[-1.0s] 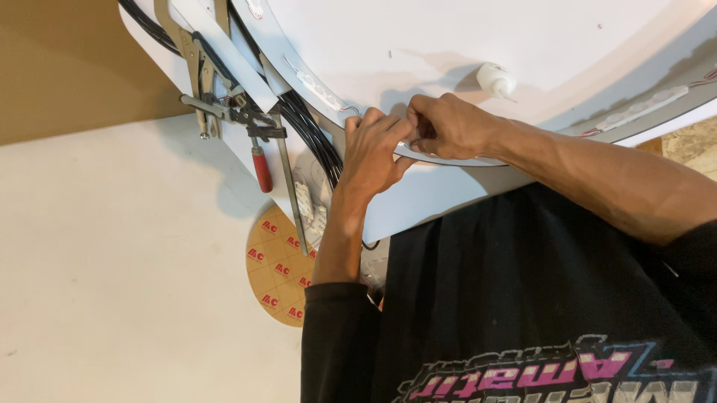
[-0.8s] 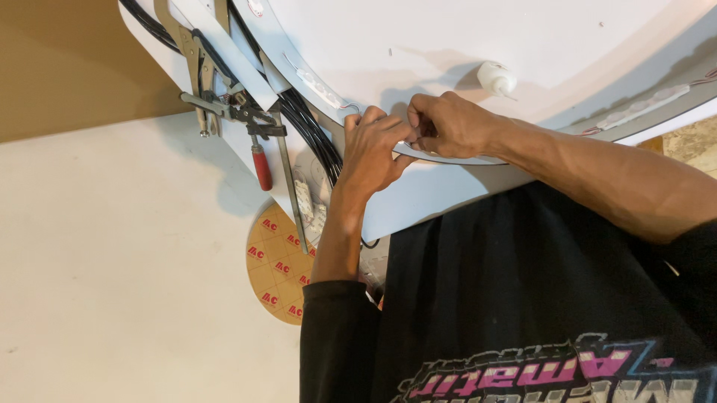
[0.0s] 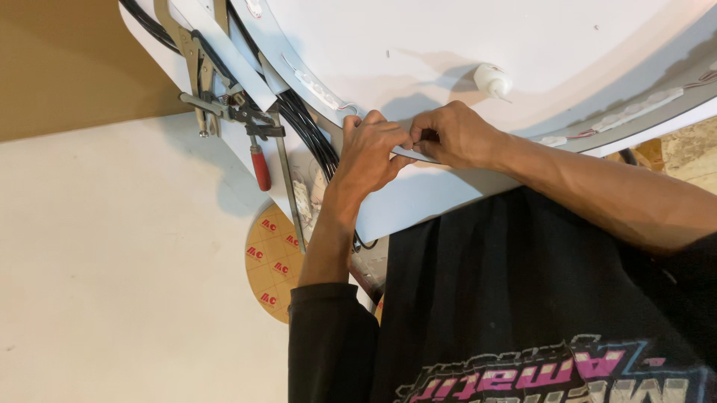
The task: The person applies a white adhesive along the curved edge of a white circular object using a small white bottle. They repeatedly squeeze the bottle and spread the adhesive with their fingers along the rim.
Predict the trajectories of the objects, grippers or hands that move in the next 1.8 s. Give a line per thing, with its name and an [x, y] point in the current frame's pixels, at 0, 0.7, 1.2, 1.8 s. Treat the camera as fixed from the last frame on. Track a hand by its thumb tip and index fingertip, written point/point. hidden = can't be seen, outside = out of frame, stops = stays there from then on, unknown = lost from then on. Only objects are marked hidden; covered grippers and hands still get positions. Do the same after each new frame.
small white glue bottle: [492, 81] [492, 81] [486, 79] [458, 141]
right hand: [418, 147]/[420, 144] [424, 193]/[421, 152] [479, 116]/[496, 69] [458, 158]/[454, 136]

